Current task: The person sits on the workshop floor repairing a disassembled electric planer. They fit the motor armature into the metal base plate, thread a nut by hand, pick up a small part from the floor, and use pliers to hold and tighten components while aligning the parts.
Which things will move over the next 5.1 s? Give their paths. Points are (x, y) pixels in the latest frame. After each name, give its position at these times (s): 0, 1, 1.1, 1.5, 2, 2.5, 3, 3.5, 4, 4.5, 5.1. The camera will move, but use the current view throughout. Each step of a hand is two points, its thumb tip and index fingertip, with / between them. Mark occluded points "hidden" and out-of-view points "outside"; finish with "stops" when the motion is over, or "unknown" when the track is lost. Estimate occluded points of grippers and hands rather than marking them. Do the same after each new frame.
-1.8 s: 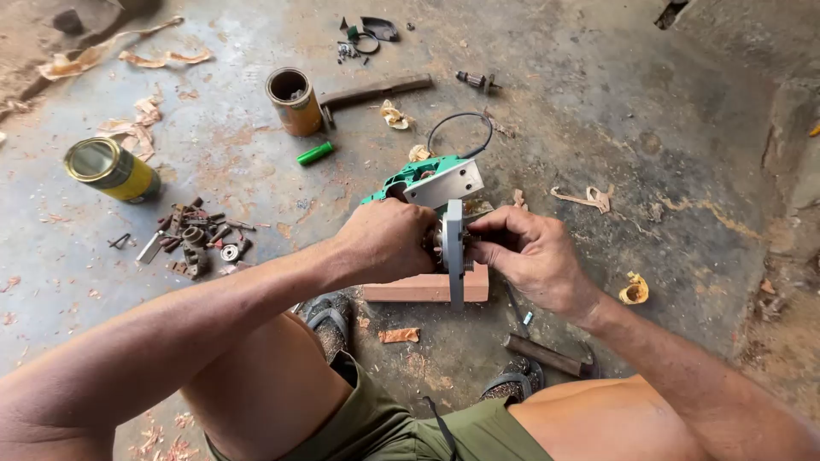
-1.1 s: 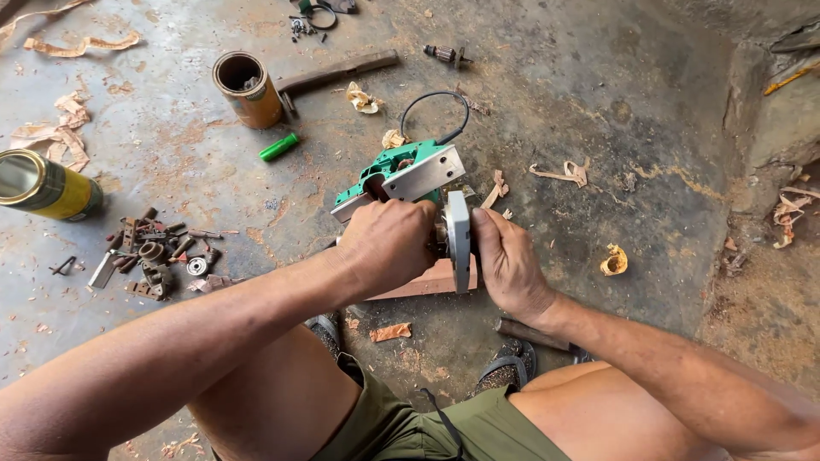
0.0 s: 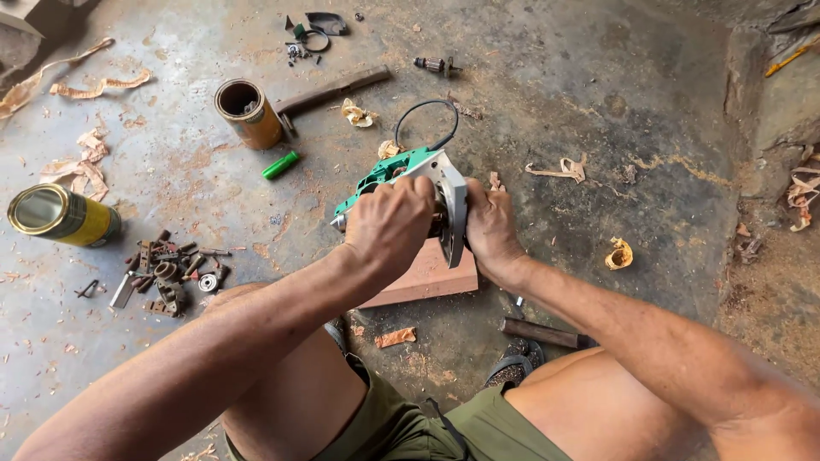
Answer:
grey metal cover plate with motor armature: (452, 218) (433, 252) (436, 269) (452, 319) (444, 214) (443, 222) (439, 209) (443, 221) (439, 231) stops
small silver pulley nut: hidden (448, 226) (452, 248) (473, 304) (460, 205) (464, 202) (479, 184) (458, 204) (453, 214) (454, 221) (457, 221)
left hand: (411, 205)/(407, 197) (422, 246)/(432, 219) (422, 266)/(433, 238) (419, 334)/(428, 317) (432, 221)/(421, 209) (433, 237)/(420, 211) (433, 230)/(433, 220) (442, 239)/(434, 223) (431, 250)/(427, 236) (433, 250)/(425, 236) (436, 250)/(418, 236)
right hand: (469, 177)/(450, 213) (443, 252)/(451, 212) (444, 269)/(467, 235) (462, 312)/(508, 294) (480, 193)/(490, 252) (467, 214)/(464, 198) (485, 200)/(477, 173) (467, 207)/(463, 204) (452, 236)/(454, 183) (456, 241)/(446, 209) (456, 233)/(463, 212)

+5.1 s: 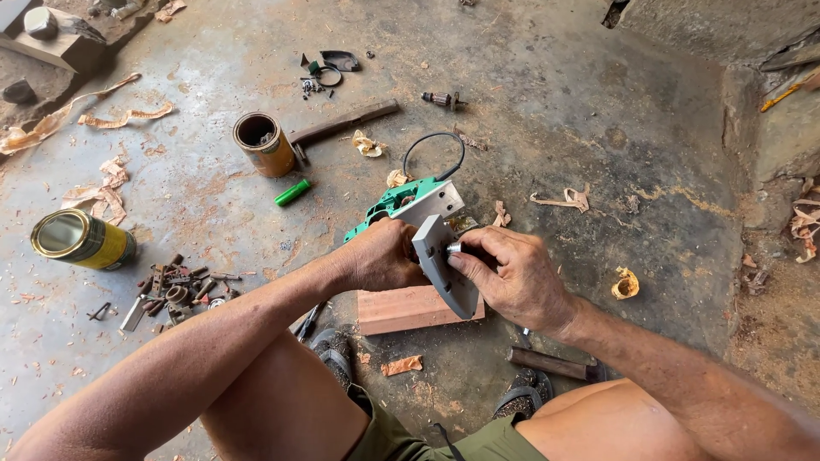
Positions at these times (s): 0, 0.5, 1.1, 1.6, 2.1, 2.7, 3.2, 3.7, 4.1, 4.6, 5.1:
grey metal cover plate with motor armature: (442, 264) (442, 241) (453, 271) (481, 293) (459, 285) (477, 320) (476, 308) (472, 277) (486, 296) (481, 288) (482, 288)
small silver pulley nut: (455, 250) (458, 232) (473, 264) (460, 305) (453, 306) (449, 305) (457, 305) (462, 280) (472, 285) (475, 284) (478, 283)
left hand: (435, 277)/(418, 264) (414, 260)/(413, 248) (471, 286)/(457, 276) (494, 312)/(487, 300) (501, 320)/(497, 299) (514, 331)/(515, 324) (513, 327)/(514, 321) (480, 302)/(476, 284) (471, 309)/(470, 295) (463, 302)/(462, 289) (478, 306)/(475, 297)
right hand: (454, 261)/(461, 242) (465, 224)/(461, 253) (469, 275)/(484, 266) (462, 321)/(470, 304) (458, 321)/(459, 301) (445, 322)/(452, 296) (466, 317)/(450, 299) (462, 297)/(472, 276) (481, 300)/(472, 290) (486, 275)/(509, 294) (478, 286)/(479, 274)

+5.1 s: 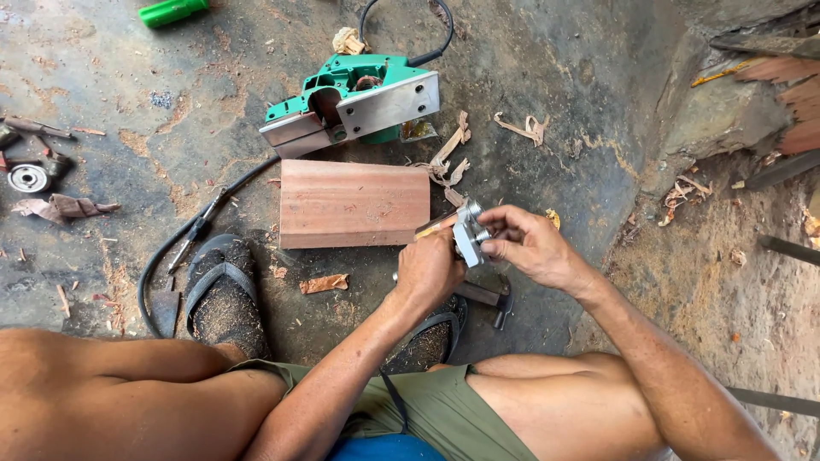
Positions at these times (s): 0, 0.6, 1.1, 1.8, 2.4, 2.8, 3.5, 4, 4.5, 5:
grey metal cover plate with motor armature: (468, 236) (478, 238) (481, 250) (473, 270) (462, 247) (460, 251) (458, 225) (467, 227) (445, 216) (452, 239)
small silver pulley nut: (482, 237) hidden hidden hidden (484, 245) (485, 248) (509, 242) (528, 237) (532, 223) (525, 210)
left hand: (461, 257)/(456, 243) (462, 258)/(456, 240) (482, 292)/(485, 249) (464, 301)/(459, 289) (459, 268)/(450, 257) (448, 269)/(445, 263) (463, 266)/(460, 248) (470, 263)/(464, 246) (455, 251)/(452, 240) (454, 261)/(451, 239)
right hand: (486, 244)/(479, 225) (489, 225)/(485, 239) (484, 234)/(495, 248) (486, 268)/(499, 276) (485, 259)/(478, 237) (487, 255)/(483, 229) (479, 250)/(472, 231) (497, 243)/(493, 232) (582, 183)/(521, 206) (523, 179)/(505, 192)

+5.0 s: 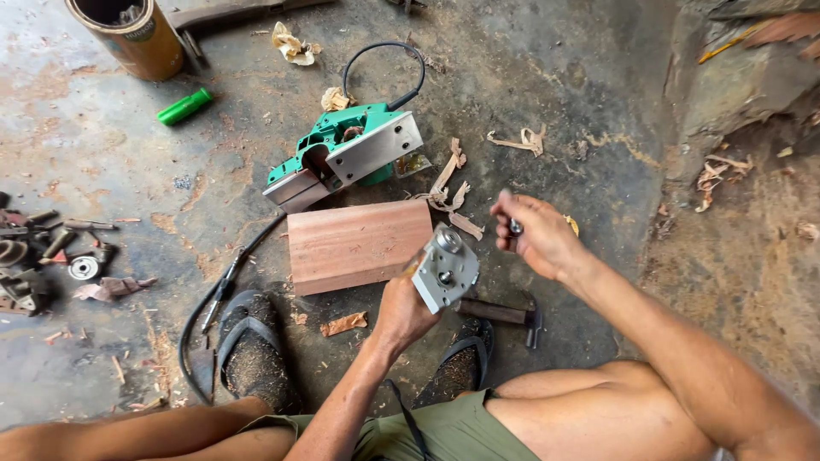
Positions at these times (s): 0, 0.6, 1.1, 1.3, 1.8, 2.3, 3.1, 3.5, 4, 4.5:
grey metal cover plate with motor armature: (445, 268) (454, 276) (452, 272) (451, 270) (430, 259) (406, 236) (341, 211) (345, 215) (344, 220) (352, 220)
small silver pulley nut: (515, 227) (494, 210) (500, 205) (509, 191) hidden hidden hidden hidden hidden hidden
small clear packet of amber grease: (411, 164) (411, 164) (411, 164) (411, 164) (413, 162) (441, 159) (399, 216) (407, 218) stops
left hand: (450, 289)/(445, 268) (444, 300)/(447, 259) (443, 295)/(446, 262) (444, 290)/(438, 278) (434, 279)/(423, 272) (421, 254)/(412, 241) (395, 227)/(386, 233) (390, 232)/(384, 230) (397, 234)/(392, 234) (400, 236)/(395, 233)
right hand: (505, 198)/(493, 212) (496, 221)/(478, 201) (502, 205)/(489, 191) (491, 175)/(488, 175) (427, 162)/(434, 175) (454, 162)/(455, 163) (412, 200)/(410, 195) (386, 223)/(385, 224) (402, 211)/(400, 206) (404, 217)/(400, 218)

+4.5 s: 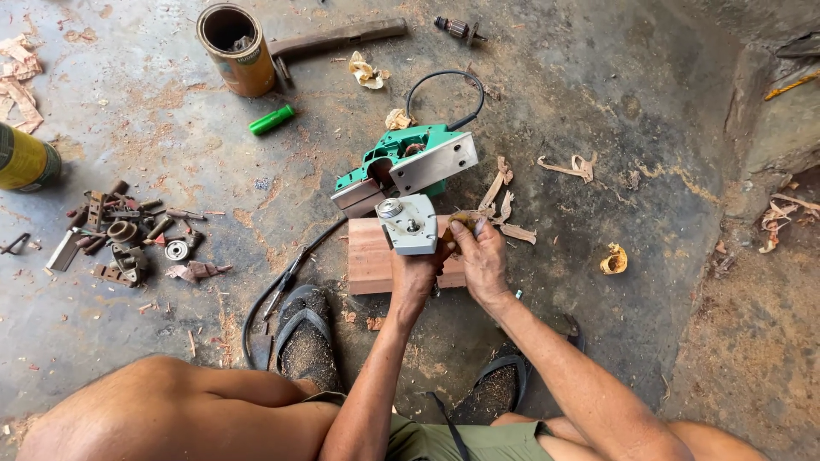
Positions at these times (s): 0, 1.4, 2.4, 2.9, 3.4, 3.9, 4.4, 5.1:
grey metal cover plate with motor armature: (407, 224) (438, 237) (433, 239) (428, 241) (443, 245) (447, 251) (456, 261) (448, 250)
small clear packet of amber grease: (463, 223) (461, 229) (493, 207) (475, 246) (469, 238) stops
left hand: (450, 241)/(445, 239) (458, 270)/(443, 245) (448, 273)/(439, 250) (441, 267)/(433, 248) (455, 275)/(447, 250) (456, 288)/(451, 264) (459, 293)/(453, 274) (465, 288)/(455, 273)
right hand: (454, 225)/(451, 226) (453, 233)/(449, 224) (494, 205)/(484, 198) (476, 242)/(476, 239) (496, 203)/(493, 182) (500, 262)/(458, 255) (490, 267)/(462, 250) (499, 274)/(465, 244)

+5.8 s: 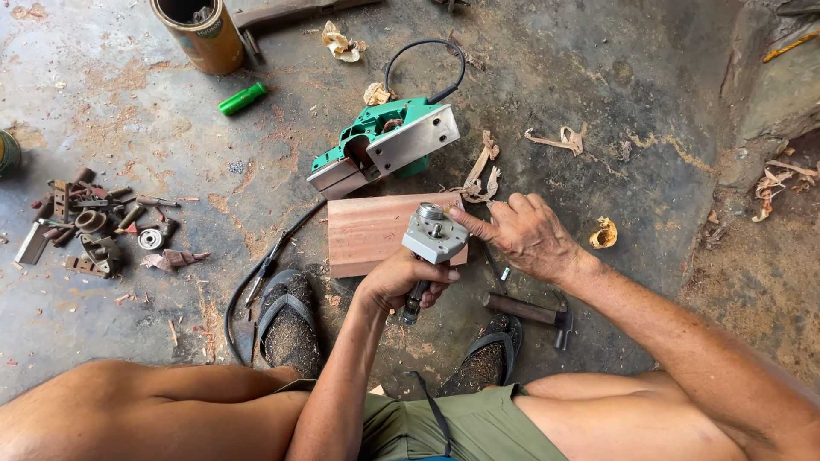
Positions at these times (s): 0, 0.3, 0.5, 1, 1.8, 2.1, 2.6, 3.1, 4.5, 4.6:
grey metal cover plate with motor armature: (434, 233) (435, 232) (441, 234) (443, 231) (461, 254) (447, 238) (459, 249) (461, 255) stops
small silver pulley nut: hidden hidden hidden hidden hidden (500, 236) (477, 245) stops
left hand: (454, 279)/(444, 272) (456, 277)/(442, 269) (459, 277)/(448, 267) (450, 255)/(442, 220) (451, 283)/(446, 272) (446, 276)/(443, 260) (457, 279)/(449, 267) (448, 282)/(445, 269) stops
right hand: (493, 230)/(449, 212) (479, 247)/(452, 225) (475, 254)/(447, 229) (486, 263)/(458, 234) (497, 280)/(476, 251) (502, 241)/(484, 221) (484, 258)/(473, 237) (479, 249)/(475, 249) (484, 246)/(477, 249) (479, 254)/(475, 252)

